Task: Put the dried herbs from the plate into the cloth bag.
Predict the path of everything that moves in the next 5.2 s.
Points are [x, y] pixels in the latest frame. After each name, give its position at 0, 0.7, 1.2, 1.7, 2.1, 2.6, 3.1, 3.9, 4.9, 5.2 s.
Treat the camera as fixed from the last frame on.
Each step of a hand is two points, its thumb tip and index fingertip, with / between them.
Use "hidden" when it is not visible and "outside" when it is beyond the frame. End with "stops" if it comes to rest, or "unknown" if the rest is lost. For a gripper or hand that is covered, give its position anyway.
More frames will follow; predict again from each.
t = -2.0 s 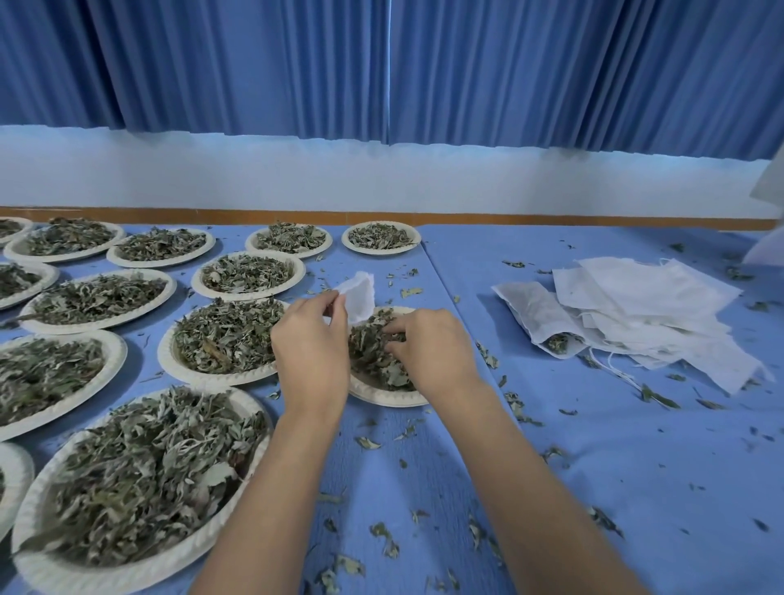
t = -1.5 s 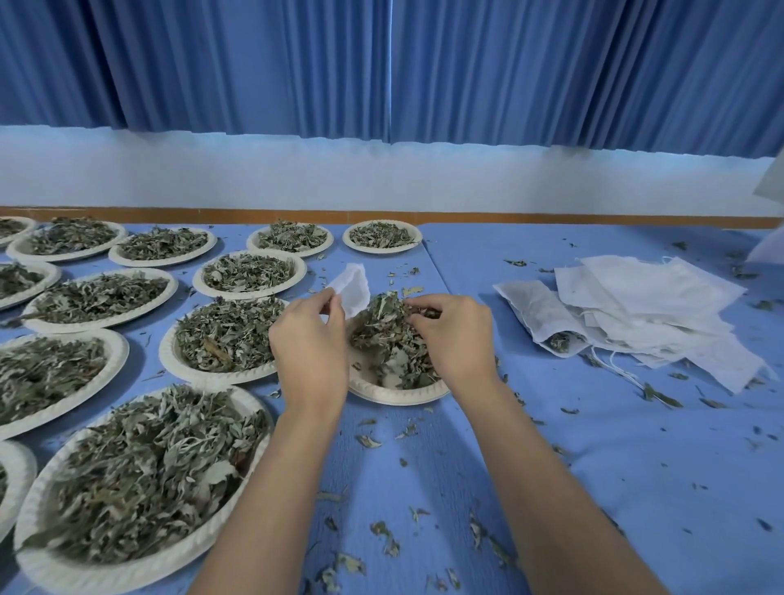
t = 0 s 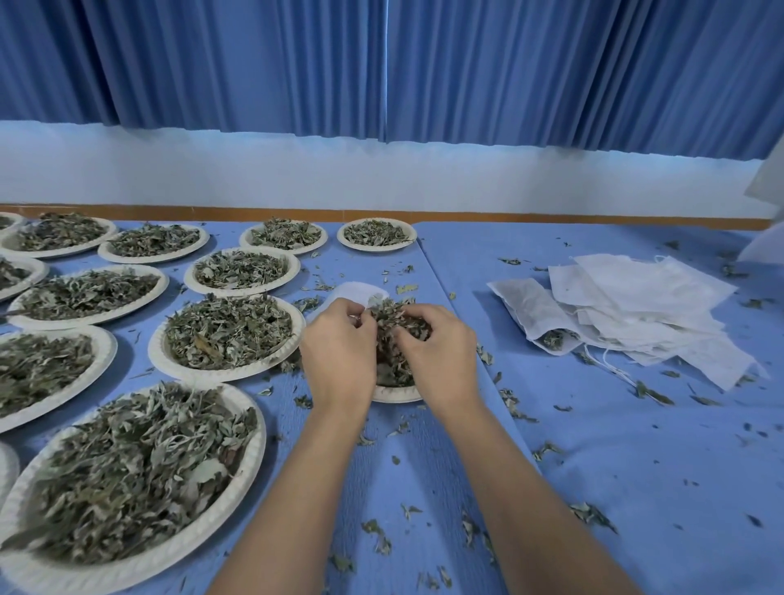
white cloth drawstring bag: [355, 297] [345, 277] [349, 272] [396, 276] [411, 291] [367, 271] [348, 270] [330, 275] [325, 274] [352, 276]
bunch of dried herbs: [392, 329] [393, 338] [396, 331] [401, 329] [403, 341] [394, 340] [375, 351] [368, 336] [376, 335] [385, 332]
left hand: [358, 309]/[359, 311] [380, 305]/[385, 311] [381, 305]/[385, 307] [384, 299]/[392, 297] [394, 309]/[404, 308] [379, 313]/[376, 305] [367, 296]/[367, 299] [326, 295]/[323, 297] [324, 290]/[324, 294] [348, 291]/[348, 297]
right hand: [396, 326]/[397, 306] [406, 335]/[385, 313] [408, 334]/[412, 290] [404, 307]/[416, 290] [411, 307]/[420, 299] [386, 299]/[405, 278] [378, 304]/[363, 295] [349, 367]/[371, 323] [390, 328]/[383, 322] [386, 323]/[384, 316]

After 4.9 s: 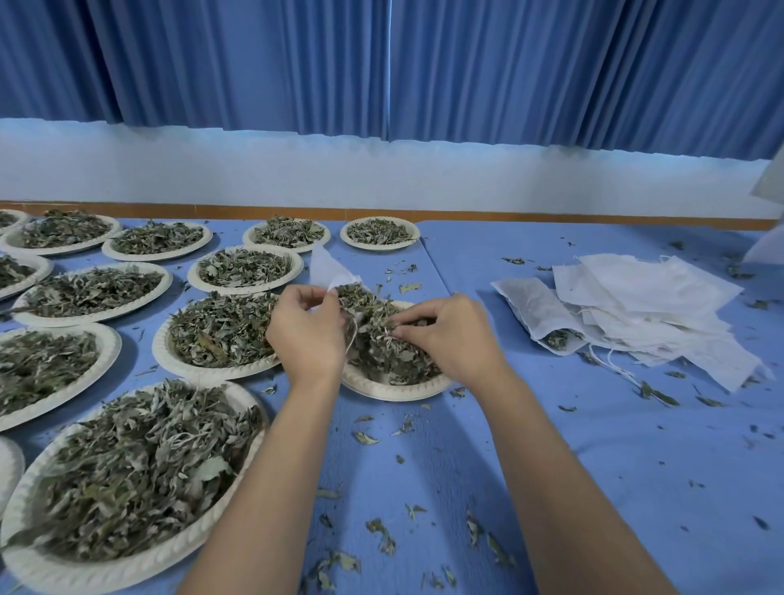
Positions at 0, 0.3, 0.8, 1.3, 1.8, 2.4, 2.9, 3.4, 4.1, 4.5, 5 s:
white cloth drawstring bag: [330, 272] [356, 275] [334, 290] [345, 290] [347, 287] [373, 283] [380, 287] [386, 298] [361, 280] [354, 279] [349, 275]
bunch of dried herbs: [380, 334] [389, 331] [408, 328] [397, 325] [399, 336] [395, 354] [395, 354] [395, 354] [378, 345] [379, 343] [404, 330]
left hand: [328, 289]/[328, 293] [352, 290]/[352, 296] [393, 313]/[393, 306] [420, 325]/[380, 303] [392, 327]/[373, 309] [365, 314]/[366, 305] [382, 301]/[364, 296] [384, 300]/[386, 279] [344, 283]/[338, 263] [339, 281]/[328, 253] [366, 290]/[353, 266]
right hand: [394, 327]/[387, 321] [390, 322]/[388, 315] [408, 303]/[406, 297] [404, 279]/[394, 310] [430, 291]/[419, 289] [403, 299]/[388, 301] [406, 292]/[395, 293] [410, 287]/[396, 288] [366, 356]/[370, 321] [405, 344]/[389, 336] [402, 314]/[403, 299]

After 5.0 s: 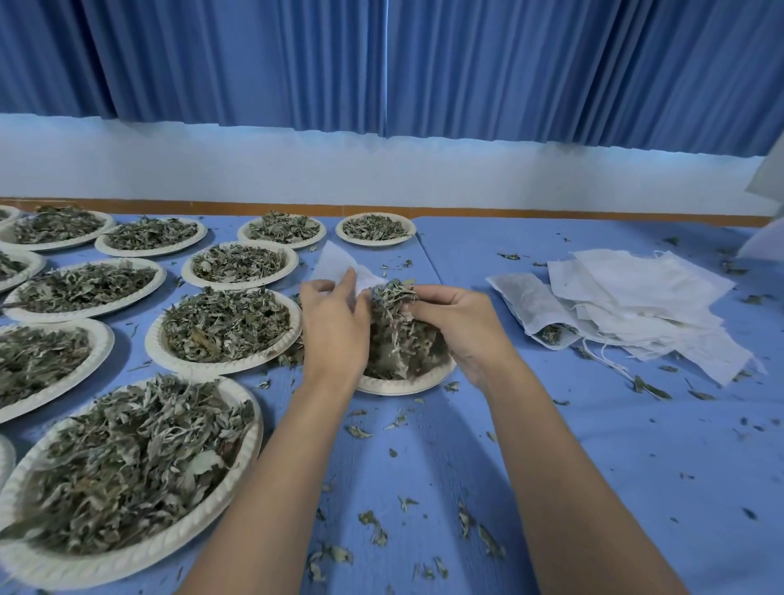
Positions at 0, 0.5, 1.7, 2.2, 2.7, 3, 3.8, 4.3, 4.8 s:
white cloth drawstring bag: [343, 270] [331, 270] [330, 277] [330, 276] [340, 279] [351, 284] [361, 290] [350, 286] [351, 272]
bunch of dried herbs: [397, 324] [397, 332] [395, 331] [390, 337] [388, 344] [388, 344] [388, 344] [373, 338] [361, 341]
left hand: [360, 285]/[347, 261] [388, 290]/[394, 294] [368, 310]/[380, 297] [393, 319]/[376, 300] [382, 312]/[368, 297] [368, 301]/[357, 292] [353, 290]/[346, 289] [335, 284]/[327, 279] [334, 270]/[325, 265]
right hand: [396, 309]/[397, 293] [404, 306]/[394, 296] [391, 309]/[395, 291] [392, 304]/[392, 300] [398, 295]/[392, 286] [394, 288]/[385, 292] [390, 296]/[387, 287] [395, 349]/[393, 331] [340, 354]/[352, 297]

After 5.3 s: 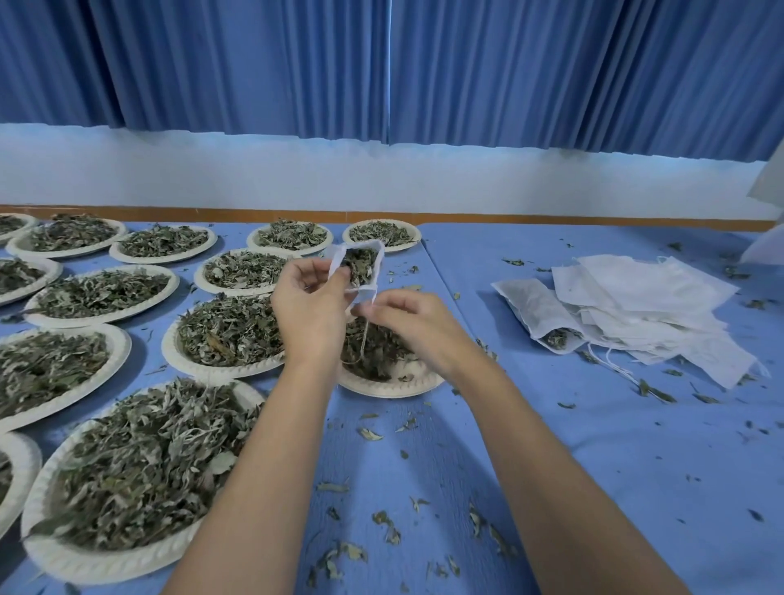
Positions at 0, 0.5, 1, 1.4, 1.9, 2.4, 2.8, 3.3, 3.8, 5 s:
white cloth drawstring bag: [358, 266] [308, 204] [336, 246] [332, 247] [320, 282] [298, 251] [327, 282] [335, 285] [346, 280] [330, 304]
bunch of dried herbs: [377, 346] [373, 342] [365, 344] [370, 341] [372, 347] [374, 343] [380, 339] [367, 340] [392, 326] [395, 315]
left hand: [343, 269]/[334, 265] [288, 197]/[273, 191] [316, 242]/[312, 235] [298, 233]/[319, 223] [290, 250]/[296, 275] [255, 245]/[276, 268] [297, 267]/[295, 270] [311, 278]/[324, 310] [325, 274]/[328, 314] [379, 306]/[382, 309]
right hand: [360, 308]/[353, 321] [382, 351]/[377, 353] [336, 357]/[338, 315] [349, 350]/[354, 325] [350, 357]/[356, 331] [359, 347]/[366, 328] [358, 352]/[367, 296] [381, 347]/[368, 338] [403, 326]/[397, 315] [405, 312]/[389, 304]

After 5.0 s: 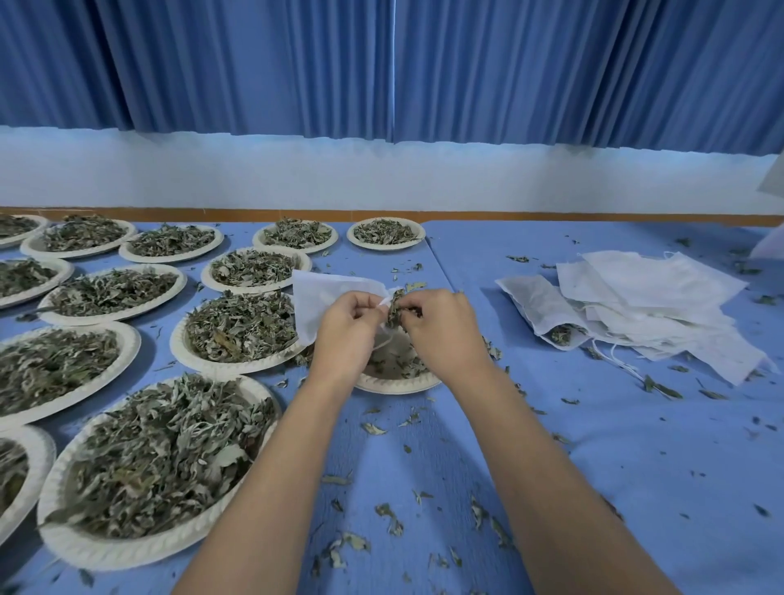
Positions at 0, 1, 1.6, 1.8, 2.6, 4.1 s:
white cloth drawstring bag: [333, 301] [338, 282] [354, 283] [371, 290] [363, 288] [362, 292]
bunch of dried herbs: [398, 312] [396, 321] [392, 337] [401, 346] [393, 362] [393, 362]
left hand: [382, 303]/[385, 306] [377, 295]/[393, 290] [390, 302]/[408, 306] [400, 309]/[421, 308] [390, 315]/[383, 304] [386, 304]/[366, 300]
right hand: [408, 308]/[392, 301] [389, 310]/[394, 301] [396, 308]/[397, 307] [414, 312]/[414, 314] [417, 299]/[407, 288] [395, 303]/[391, 306]

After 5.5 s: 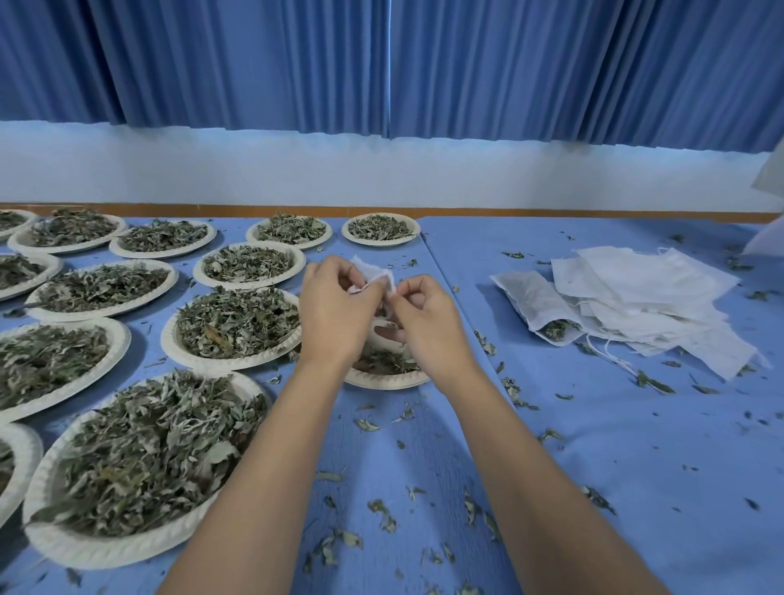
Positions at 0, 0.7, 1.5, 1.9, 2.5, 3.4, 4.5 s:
white cloth drawstring bag: [371, 280] [358, 286] [338, 273] [333, 270] [326, 265] [335, 281] [341, 288]
bunch of dried herbs: [385, 361] [385, 361] [363, 348] [355, 346] [350, 351] [372, 341] [358, 353]
left hand: [374, 282]/[362, 283] [356, 289]/[347, 262] [309, 249]/[316, 224] [306, 243]/[314, 220] [291, 237]/[304, 216] [311, 262]/[321, 243] [314, 267]/[327, 244]
right hand: [384, 289]/[393, 299] [378, 289]/[384, 302] [377, 319]/[386, 303] [369, 339]/[357, 309] [356, 355]/[335, 343] [389, 347]/[381, 313] [355, 350]/[357, 348]

